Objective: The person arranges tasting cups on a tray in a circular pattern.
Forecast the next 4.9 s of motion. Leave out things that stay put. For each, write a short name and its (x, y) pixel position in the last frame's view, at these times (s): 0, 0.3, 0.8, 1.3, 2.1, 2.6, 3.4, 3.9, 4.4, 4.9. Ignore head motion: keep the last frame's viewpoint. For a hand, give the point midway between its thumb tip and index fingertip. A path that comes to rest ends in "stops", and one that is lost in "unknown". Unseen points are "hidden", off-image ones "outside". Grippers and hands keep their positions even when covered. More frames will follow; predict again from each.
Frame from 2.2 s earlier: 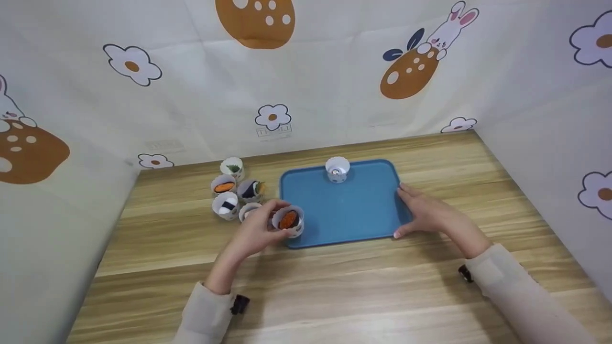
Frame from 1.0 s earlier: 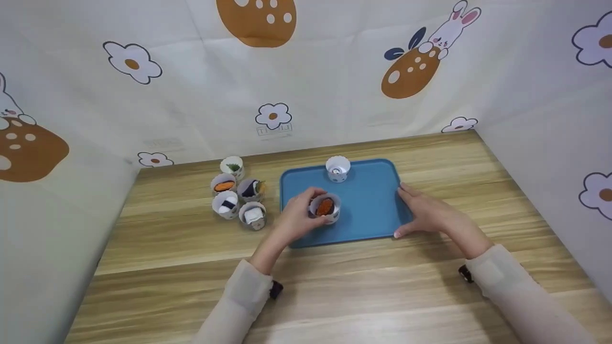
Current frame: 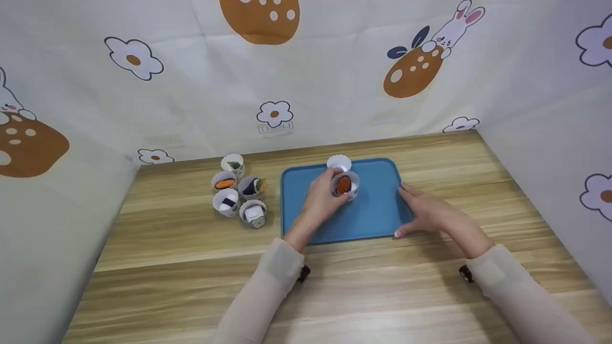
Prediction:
paper cup with red roe sushi: (345, 186) (353, 182) stops
left hand: (343, 186) (351, 182) (355, 178) (354, 179) (351, 197) (338, 193) (286, 183) (268, 187) (256, 193) (247, 199)

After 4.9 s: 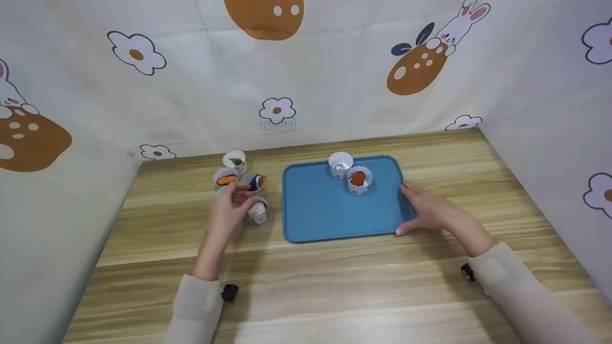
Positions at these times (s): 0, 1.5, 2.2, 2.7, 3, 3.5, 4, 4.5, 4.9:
left hand: (249, 195) (239, 206) (240, 206) (240, 209) (241, 209) (243, 210) (246, 211) stops

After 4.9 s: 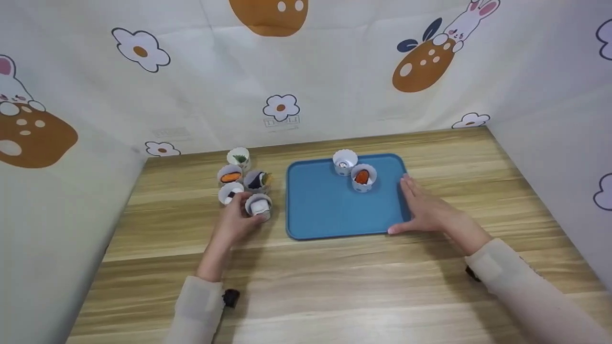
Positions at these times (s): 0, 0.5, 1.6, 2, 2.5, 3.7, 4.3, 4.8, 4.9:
paper cup with white sushi: (258, 207) (260, 208) (265, 209) (268, 208) (272, 206) (291, 201) (305, 201) (317, 202) (320, 203)
left hand: (254, 209) (255, 210) (260, 208) (263, 208) (267, 205) (287, 201) (302, 200) (315, 201) (317, 202)

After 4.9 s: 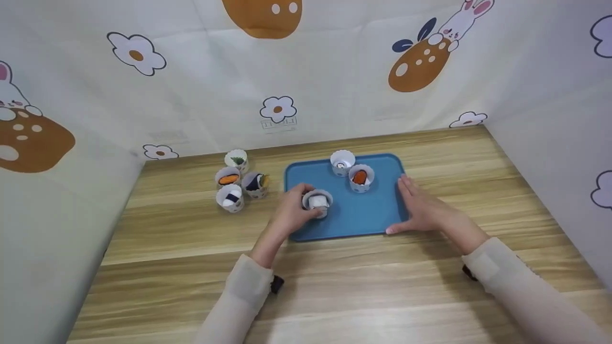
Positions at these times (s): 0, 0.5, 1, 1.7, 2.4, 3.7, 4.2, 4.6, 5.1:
paper cup with white sushi: (318, 204) (330, 203) (342, 203) (360, 202) (367, 201) stops
left hand: (315, 203) (328, 203) (340, 202) (357, 202) (364, 200) (359, 201) (357, 201) (354, 201) (345, 201)

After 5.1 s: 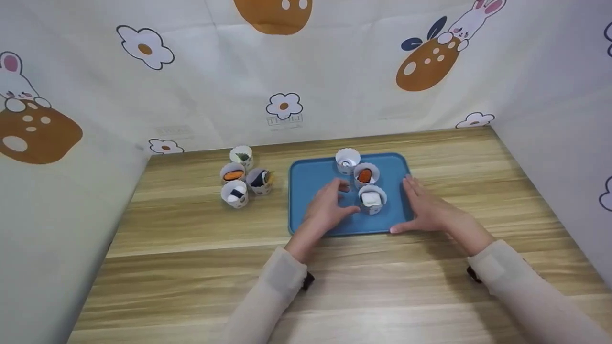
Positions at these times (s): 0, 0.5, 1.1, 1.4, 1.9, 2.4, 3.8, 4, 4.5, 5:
left hand: (350, 199) (344, 198) (336, 195) (327, 191) (310, 187) (297, 185) (257, 180) (252, 180) (244, 184) (239, 185)

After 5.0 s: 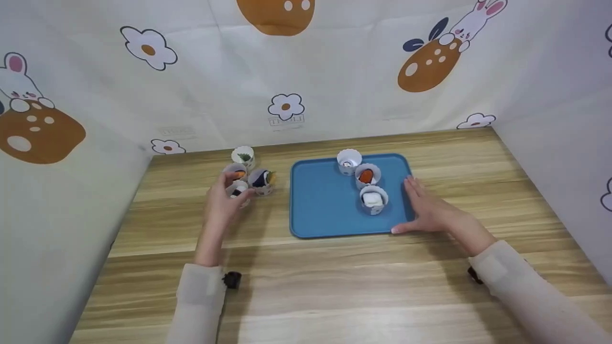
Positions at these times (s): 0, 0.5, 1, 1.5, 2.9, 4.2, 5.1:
left hand: (241, 185) (235, 184) (232, 183) (230, 185) (231, 193) stops

